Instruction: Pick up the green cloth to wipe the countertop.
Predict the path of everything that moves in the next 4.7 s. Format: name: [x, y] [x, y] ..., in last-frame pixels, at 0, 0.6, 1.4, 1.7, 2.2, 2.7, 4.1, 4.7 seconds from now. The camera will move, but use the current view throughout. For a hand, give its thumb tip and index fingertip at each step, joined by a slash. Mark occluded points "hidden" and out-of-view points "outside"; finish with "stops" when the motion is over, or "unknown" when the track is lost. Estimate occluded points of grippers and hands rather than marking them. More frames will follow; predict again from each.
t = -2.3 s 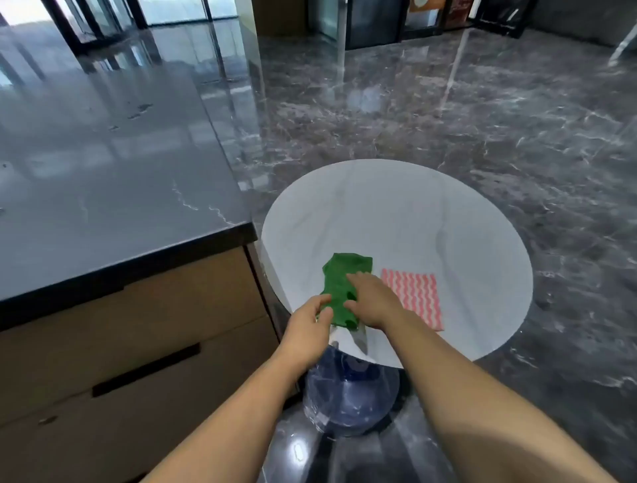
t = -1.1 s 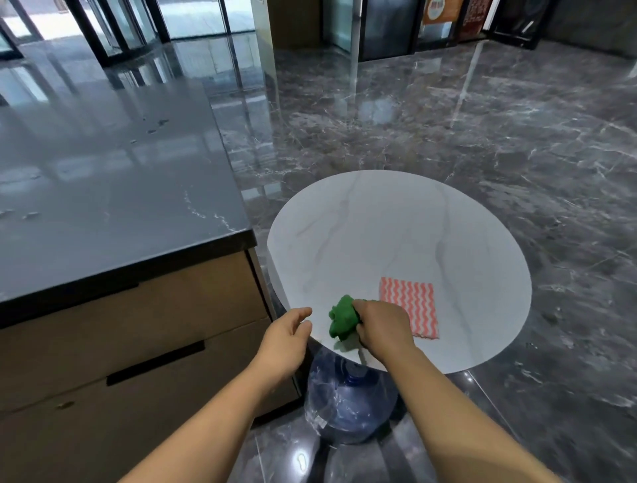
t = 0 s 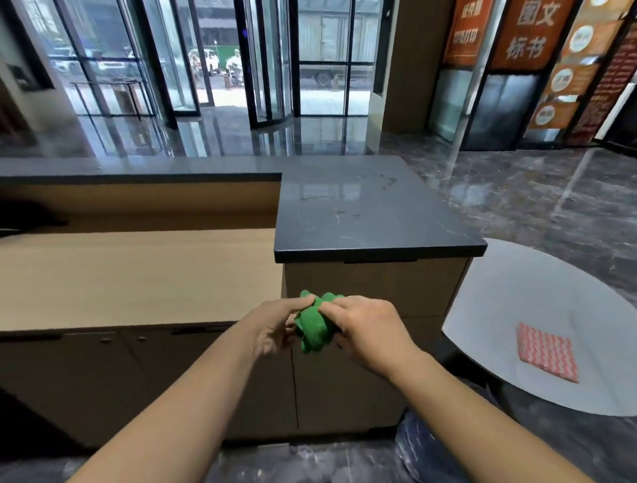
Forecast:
green cloth: [315, 323] [198, 326] [167, 268] [170, 253] [179, 246] [187, 287] [219, 285] [253, 284]
left hand: [317, 300]/[317, 310] [200, 285]/[211, 278] [141, 258]/[139, 255] [152, 246]/[148, 244] [164, 241]/[154, 238] [183, 263]/[180, 267] [162, 296]/[166, 262] [161, 300]/[168, 264]
right hand: [337, 342]/[328, 322] [236, 290]/[233, 268] [181, 253]/[170, 244] [179, 237]/[168, 231] [188, 233]/[180, 230] [209, 264]/[204, 262] [209, 269]/[227, 256] [245, 269]/[260, 258]

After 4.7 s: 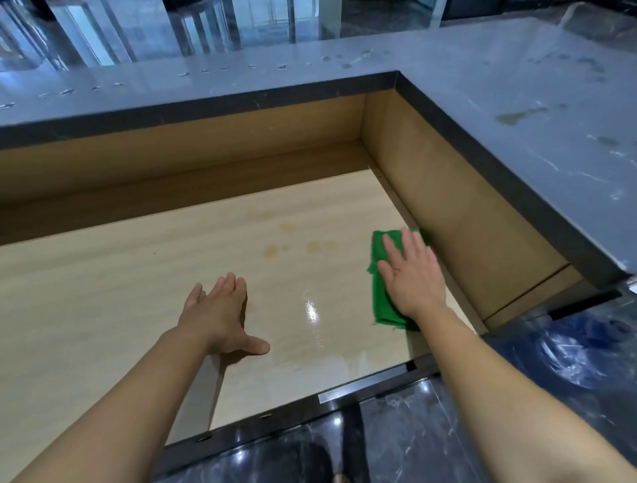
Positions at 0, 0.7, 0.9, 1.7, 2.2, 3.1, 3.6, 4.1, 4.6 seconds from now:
green cloth: [398, 279] [352, 326] [425, 311] [367, 287] [276, 269] [316, 238] [343, 217] [278, 224] [330, 200]
left hand: [271, 344]/[241, 271] [273, 347]/[242, 290] [271, 348]/[240, 290] [274, 346]/[245, 297] [245, 295]/[217, 253] [253, 268]/[232, 240] [238, 263]/[230, 246] [229, 270]/[227, 236] [231, 220]/[220, 222]
right hand: [381, 258]/[388, 232] [324, 320]/[321, 281] [404, 293]/[411, 262] [348, 272]/[354, 241] [249, 246]/[258, 223] [291, 219]/[299, 196] [324, 202]/[326, 183] [250, 210]/[253, 188] [312, 183]/[317, 169]

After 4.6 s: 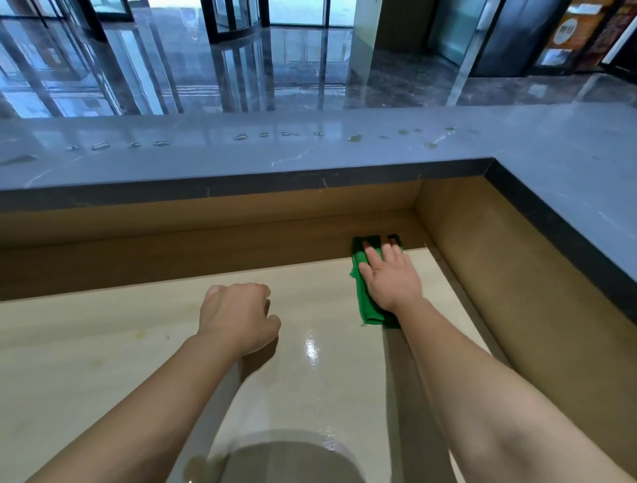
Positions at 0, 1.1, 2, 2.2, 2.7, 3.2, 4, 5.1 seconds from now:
green cloth: [381, 281] [402, 247] [399, 252] [410, 272] [310, 323] [367, 314] [151, 295] [143, 284]
left hand: [270, 307]/[257, 310] [274, 311]/[262, 256] [275, 310]/[263, 262] [275, 309]/[263, 258] [241, 329]/[218, 262] [189, 384]/[160, 306] [110, 376]/[96, 291] [111, 377]/[102, 297]
right hand: [364, 260]/[368, 241] [388, 229]/[395, 211] [382, 238]/[387, 223] [394, 251]/[405, 240] [281, 308]/[283, 274] [340, 294]/[349, 267] [113, 280]/[127, 269] [104, 276]/[108, 251]

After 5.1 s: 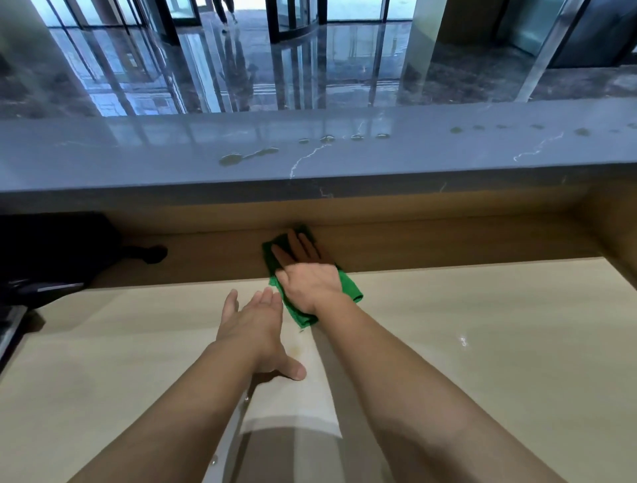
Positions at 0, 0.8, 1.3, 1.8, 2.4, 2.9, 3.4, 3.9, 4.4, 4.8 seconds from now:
green cloth: [307, 277] [423, 326] [320, 365] [479, 351] [348, 402] [512, 382] [355, 477] outside outside outside
left hand: [307, 367]/[279, 287] [299, 404]/[252, 318] [298, 458]/[248, 375] [313, 468]/[265, 379] outside/[267, 391] outside/[299, 411] outside/[291, 465] outside outside outside
right hand: [277, 266]/[273, 242] [399, 301]/[416, 274] [288, 353]/[287, 312] [446, 322]/[457, 292] [316, 392]/[310, 344] [493, 359]/[496, 324] [310, 465]/[319, 402] [496, 466]/[497, 407] outside/[428, 431] outside

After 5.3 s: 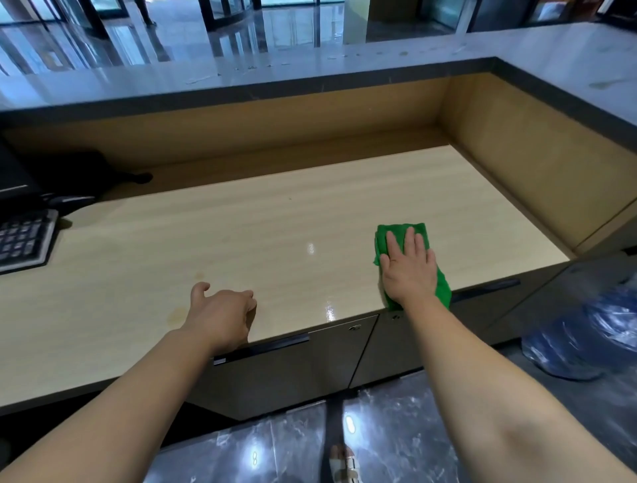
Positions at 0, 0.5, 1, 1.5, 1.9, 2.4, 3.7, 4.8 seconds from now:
green cloth: [409, 267] [289, 295] [373, 269] [204, 308] [174, 313] [249, 274] [178, 278] [268, 214]
left hand: [234, 312]/[250, 317] [239, 314]/[243, 323] [197, 286]/[209, 272] [73, 357]/[89, 319] [75, 363]/[93, 342] [73, 370]/[74, 358] outside/[24, 347] [77, 284]/[87, 273]
right hand: [386, 253]/[394, 229] [265, 292]/[261, 264] [349, 252]/[359, 229] [173, 298]/[188, 268] [141, 315]/[136, 285] [218, 268]/[225, 240] [145, 281]/[143, 255] [244, 206]/[252, 188]

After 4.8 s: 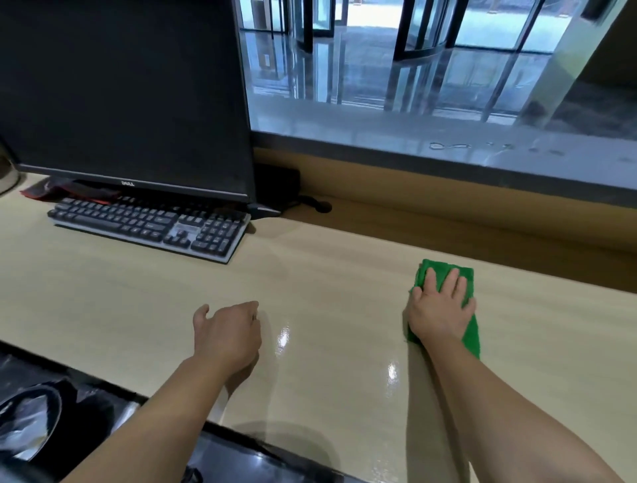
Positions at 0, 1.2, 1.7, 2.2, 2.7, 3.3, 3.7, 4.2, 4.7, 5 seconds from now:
green cloth: [444, 307] [319, 257] [365, 238] [349, 227] [446, 246] [381, 289] [357, 329] [396, 207] [444, 153] [515, 127]
left hand: [250, 309]/[258, 295] [271, 245]/[281, 240] [278, 250]/[292, 246] [288, 248]/[300, 246] [305, 247]/[313, 249] [301, 269]/[313, 272] [310, 245]/[323, 249] [335, 151]/[347, 156] [355, 138]/[362, 130] [390, 133]/[398, 117]
right hand: [421, 287]/[434, 267] [291, 246]/[295, 226] [343, 227]/[345, 212] [325, 218]/[328, 201] [423, 234]/[442, 220] [362, 289]/[355, 260] [364, 322]/[354, 310] [393, 199]/[375, 179] [448, 136]/[428, 109] [529, 114]/[514, 99]

